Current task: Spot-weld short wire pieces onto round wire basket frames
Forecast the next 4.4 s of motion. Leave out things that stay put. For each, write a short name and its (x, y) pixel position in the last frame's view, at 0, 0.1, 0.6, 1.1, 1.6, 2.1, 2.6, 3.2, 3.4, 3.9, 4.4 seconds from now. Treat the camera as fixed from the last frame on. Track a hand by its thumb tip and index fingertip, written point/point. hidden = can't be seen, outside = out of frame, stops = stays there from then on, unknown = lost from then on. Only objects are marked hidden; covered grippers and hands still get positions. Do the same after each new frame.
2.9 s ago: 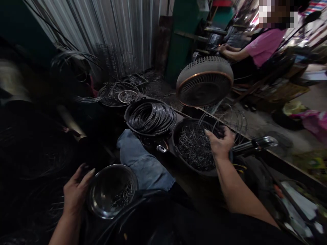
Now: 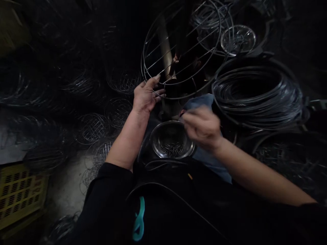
round wire basket frame: (183, 46) (183, 47) (188, 45) (182, 47) (182, 47) (179, 47) (178, 46) (181, 49) (181, 50) (183, 52) (178, 52)
bunch of short wire pieces: hidden hidden hidden (172, 141) (174, 144) (174, 146) (209, 133) (217, 128) (216, 128) (206, 128) (212, 124)
left hand: (158, 70)/(156, 76) (157, 70)/(155, 76) (163, 75)/(157, 80) (157, 79)/(153, 81) (158, 79)/(153, 82) (155, 77)/(152, 82) (154, 76)/(150, 81) (157, 78)/(152, 83) (157, 79)/(152, 83) (159, 80)/(154, 85) (157, 79)/(153, 84)
right hand: (184, 119)/(179, 117) (176, 140)/(171, 141) (167, 149)/(165, 148) (171, 142)/(169, 137) (172, 146)/(169, 141) (174, 144)/(172, 143) (206, 132)/(205, 127) (220, 127)/(219, 120) (220, 129)/(217, 123) (206, 129)/(206, 126) (210, 125)/(210, 121)

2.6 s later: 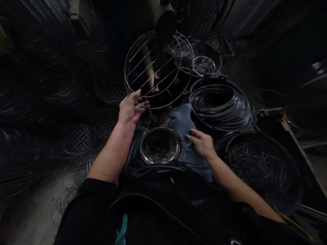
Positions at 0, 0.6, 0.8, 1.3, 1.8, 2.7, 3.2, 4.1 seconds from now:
round wire basket frame: (157, 69) (160, 71) (159, 72) (161, 73) (158, 73) (157, 80) (153, 79) (152, 79)
bunch of short wire pieces: (189, 136) (193, 131) (192, 131) (186, 132) (190, 129) (192, 129) (189, 131) (163, 137)
left hand: (140, 89)/(137, 93) (143, 90)/(139, 95) (142, 91)/(139, 95) (144, 92)/(140, 96) (142, 91)/(139, 96) (142, 98)/(140, 101) (141, 98)/(136, 102) (139, 90)/(122, 85)
right hand: (186, 136)/(186, 132) (195, 129)/(194, 124) (194, 130)/(193, 126) (186, 133)/(186, 131) (189, 129)/(188, 126) (190, 126)/(194, 124) (189, 132)/(188, 129) (163, 139)/(161, 136)

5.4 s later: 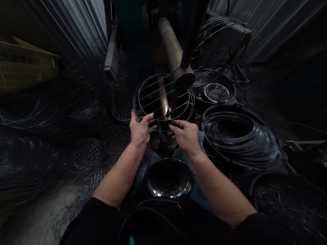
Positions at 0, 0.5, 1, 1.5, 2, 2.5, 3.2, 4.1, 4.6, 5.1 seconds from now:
bunch of short wire pieces: (170, 124) (167, 126) (170, 120) (171, 118) (170, 116) (170, 116) (169, 114) (174, 129) (170, 133) (175, 125)
left hand: (154, 113)/(135, 107) (153, 115)/(137, 109) (155, 112)/(137, 106) (154, 111)/(140, 104) (153, 108)/(136, 103) (153, 106)/(137, 102) (154, 105)/(137, 102) (149, 102)/(138, 94) (148, 107)/(135, 100) (148, 107)/(136, 100)
right hand: (169, 124)/(167, 123) (167, 128)/(165, 126) (171, 121)/(170, 119) (172, 120)/(171, 120) (171, 118)/(170, 118) (171, 116)/(171, 116) (171, 116)/(170, 115) (174, 128)/(182, 128) (169, 134)/(177, 132) (173, 126)/(175, 123)

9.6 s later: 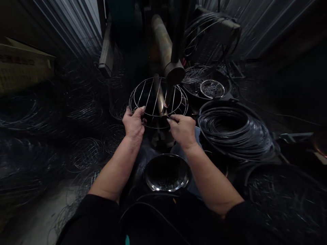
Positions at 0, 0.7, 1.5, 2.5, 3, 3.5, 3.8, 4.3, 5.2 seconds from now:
round wire basket frame: (158, 102) (159, 98) (159, 96) (159, 99) (162, 97) (158, 100) (155, 102) (152, 100) (158, 98)
short wire piece: hidden hidden hidden hidden hidden hidden (166, 120) (163, 111) (168, 111)
left hand: (146, 106)/(136, 107) (146, 103)/(137, 102) (145, 100)/(135, 101) (144, 101)/(136, 99) (138, 91)/(138, 96) unknown
right hand: (168, 119)/(165, 120) (167, 116)/(167, 116) (167, 113)/(167, 113) (167, 115)/(166, 115) (165, 161)/(162, 161) (170, 178)/(167, 181) (168, 125)/(164, 125) (164, 114)/(161, 114) (169, 113)/(166, 111)

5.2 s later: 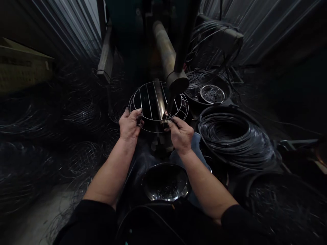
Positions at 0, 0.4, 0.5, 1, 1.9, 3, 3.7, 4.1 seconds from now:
round wire basket frame: (158, 105) (156, 107) (156, 107) (157, 104) (158, 106) hidden (153, 110) (161, 113)
right hand: (169, 121)/(167, 119) (169, 121)/(167, 121) (169, 121)/(167, 121) (168, 119)/(167, 119) (169, 123)/(166, 121) (163, 181)/(157, 178) (172, 186)/(168, 187) (176, 132)/(174, 129)

